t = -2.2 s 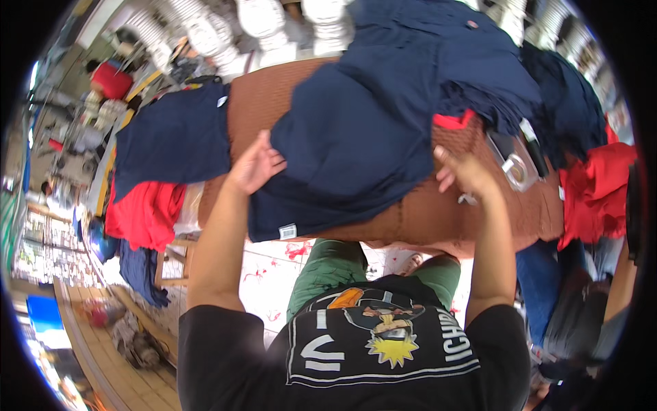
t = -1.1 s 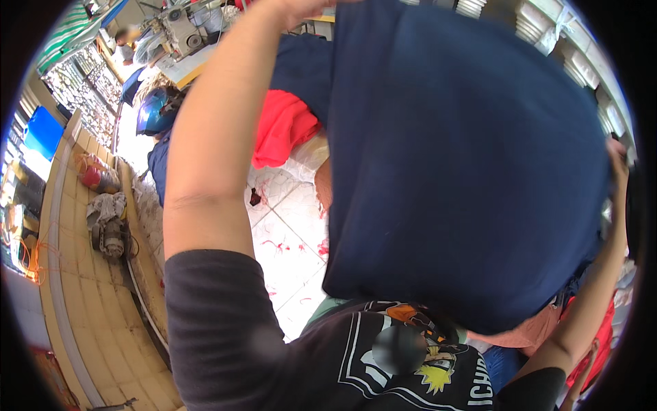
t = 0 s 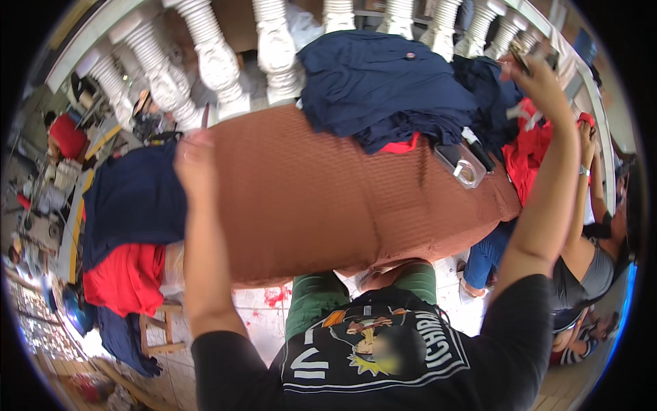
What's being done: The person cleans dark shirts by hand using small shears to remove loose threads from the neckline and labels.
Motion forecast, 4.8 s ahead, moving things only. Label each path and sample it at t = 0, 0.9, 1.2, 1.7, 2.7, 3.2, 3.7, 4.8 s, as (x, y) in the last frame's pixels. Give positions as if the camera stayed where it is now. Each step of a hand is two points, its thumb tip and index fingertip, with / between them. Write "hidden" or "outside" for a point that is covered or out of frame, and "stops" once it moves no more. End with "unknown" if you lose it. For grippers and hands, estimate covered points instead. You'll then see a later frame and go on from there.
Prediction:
navy T-shirt: (385, 82) (453, 72) (485, 78) (319, 170) (367, 197) (362, 196) (345, 199) (354, 197)
small thread snips: (521, 62) (421, 131) hidden hidden (460, 216) (435, 230) (416, 232) (424, 224)
left hand: (203, 141)/(203, 139) (424, 66)/(428, 73) outside (65, 45)/(79, 36) (384, 249)/(385, 237) (329, 214)/(329, 205) (380, 235)/(380, 223) (385, 258)/(385, 259)
right hand: (504, 69)/(497, 63) (401, 127)/(404, 121) (416, 91)/(418, 88) (473, 109)/(443, 101) (446, 216)/(441, 216) (416, 234)/(419, 222) (407, 235)/(408, 222) (413, 230)/(413, 219)

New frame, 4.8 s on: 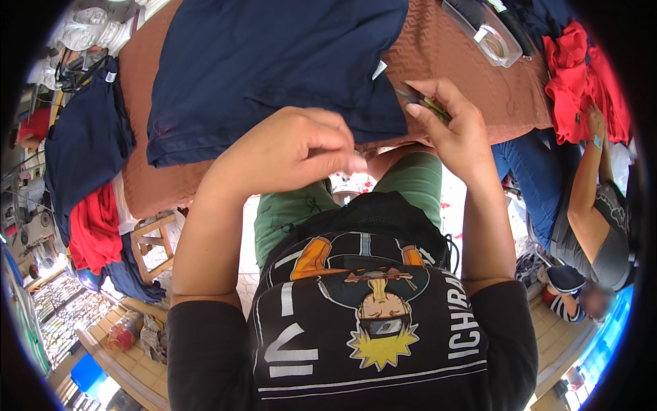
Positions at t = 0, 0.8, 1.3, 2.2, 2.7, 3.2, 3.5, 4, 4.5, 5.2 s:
small thread snips: (426, 103) (433, 117) (399, 123) (414, 124) (403, 123) (396, 125) (403, 120) (389, 138) (383, 135) (400, 138)
left hand: (349, 156)/(352, 158) (349, 170)/(344, 149) (360, 137)/(358, 119) (346, 135)/(346, 118) (360, 129)/(359, 116) (361, 107)/(352, 108) (328, 177)/(312, 160) (346, 142)/(343, 134) (348, 144)/(346, 135) (330, 134)/(331, 126)
right hand: (406, 110)/(407, 92) (413, 121)/(412, 103) (385, 124)/(384, 116) (399, 125)/(397, 109) (388, 124)/(386, 114) (385, 130)/(383, 116) (396, 125)/(395, 109) (384, 143)/(380, 126) (381, 143)/(377, 126) (396, 132)/(393, 115)

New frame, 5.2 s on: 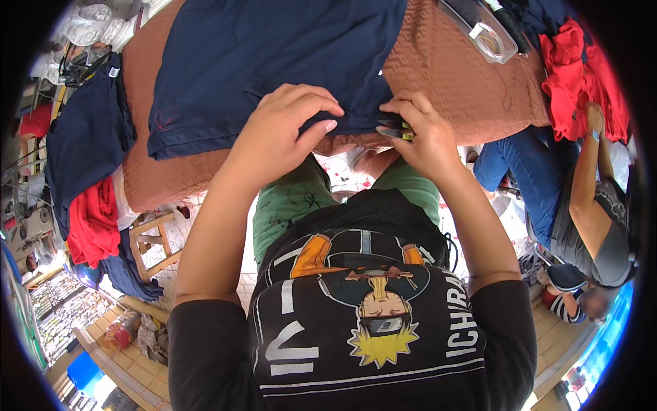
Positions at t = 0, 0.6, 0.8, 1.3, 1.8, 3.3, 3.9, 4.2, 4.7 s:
navy T-shirt: (275, 57) (289, 57) (290, 55) (277, 56) (276, 60) (270, 57) (300, 39) (296, 59) (281, 57)
small thread snips: (397, 132) (438, 98) (429, 104) (399, 98) (388, 104) (461, 52) (496, 55) (490, 48) (307, 72)
left hand: (328, 125)/(330, 117) (307, 48)/(302, 42) (321, 50)/(317, 42) (357, 87)/(355, 85) (357, 80)/(354, 82) (307, 93)/(288, 46) (222, 122)/(217, 95) (230, 136)/(225, 123) (254, 112)/(252, 104)
right hand: (394, 126)/(390, 109) (410, 105)/(410, 107) (412, 100)/(419, 86) (391, 103)/(387, 87) (393, 109)/(385, 97) (422, 59)/(431, 44) (465, 52)/(465, 36) (466, 50)/(471, 31) (295, 81)/(295, 63)

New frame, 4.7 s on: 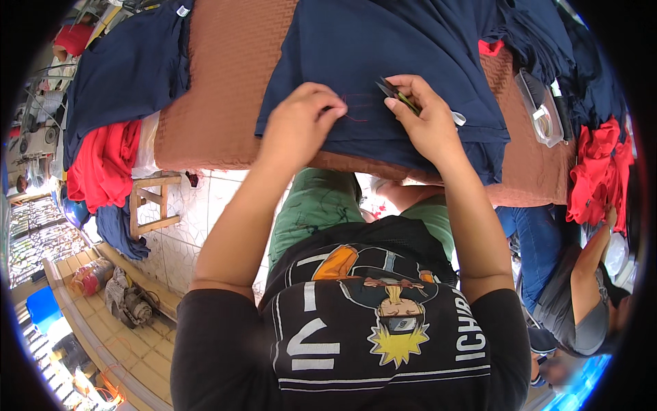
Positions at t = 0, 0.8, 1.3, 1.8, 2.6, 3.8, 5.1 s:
navy T-shirt: (380, 72) (379, 68) (377, 70) (373, 68) (379, 81) (384, 80) (310, 27)
small thread snips: (398, 97) (376, 107) (370, 103) (402, 88) (464, 93) (366, 134) (530, 79)
left hand: (336, 113)/(336, 105) (334, 104)/(331, 103) (335, 105)/(333, 104) (250, 150)/(252, 133) (280, 97)/(271, 86) (336, 131)/(336, 129) (102, 67)/(100, 66)
right hand: (386, 101)/(390, 83) (372, 113)/(369, 100) (367, 109)/(365, 98) (390, 100)/(391, 79) (442, 88)/(460, 77) (366, 141)/(363, 126) (511, 69)/(519, 58)

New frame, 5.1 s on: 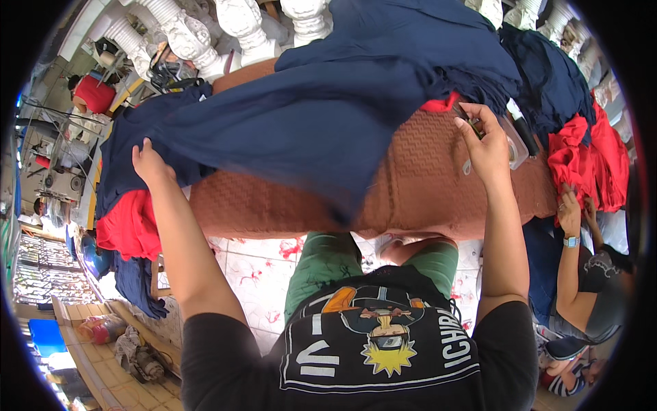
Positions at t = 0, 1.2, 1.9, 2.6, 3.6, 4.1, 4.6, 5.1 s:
navy T-shirt: (308, 118) (313, 143) (313, 143) (311, 155) (328, 171) (329, 174) (331, 174) (328, 168)
small thread snips: (472, 122) (529, 122) (471, 152) (413, 181) (420, 225) (404, 226) (404, 227) (418, 212)
left hand: (147, 137)/(143, 136) (302, 176)/(302, 158) (402, 93)/(405, 72) (375, 198)/(376, 188) (377, 234)/(380, 226) (381, 235)/(386, 229) (382, 236)/(386, 230) (364, 191)/(370, 191)
right hand: (455, 121)/(460, 108) (516, 130)/(514, 132) (473, 76)/(474, 59) (392, 185)/(412, 170) (417, 230)/(415, 218) (406, 232)/(404, 218) (402, 231)/(401, 220) (411, 216)/(411, 203)

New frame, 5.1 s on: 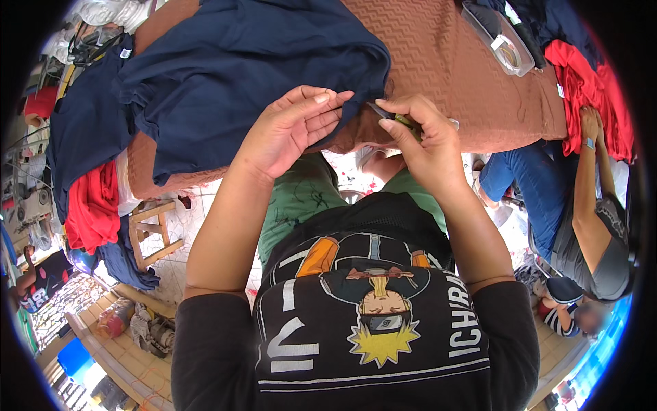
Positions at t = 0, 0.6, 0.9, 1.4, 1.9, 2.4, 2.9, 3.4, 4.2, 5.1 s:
navy T-shirt: (262, 77) (253, 80) (267, 61) (254, 65) (254, 63) (253, 64) (253, 79) stops
small thread snips: (395, 117) (371, 116) (472, 49) (449, 92) (435, 78) (473, 40) (456, 59) (422, 96) (411, 97) (405, 102)
left hand: (312, 96)/(321, 95) (321, 125)/(332, 128) (311, 196)/(322, 177) (364, 92)/(358, 67) (371, 89)/(381, 63) (396, 108)/(403, 98) (375, 88)/(366, 86) (371, 83)/(369, 82) (372, 71)/(368, 74) (370, 64)/(371, 71)
right hand: (385, 123)/(382, 106) (363, 120)/(361, 103) (470, 60)/(463, 29) (434, 105)/(429, 80) (401, 83)/(394, 87) (437, 39)/(419, 39) (436, 58)/(437, 45) (408, 103)/(405, 96) (407, 101)/(405, 88) (406, 112)/(412, 102)

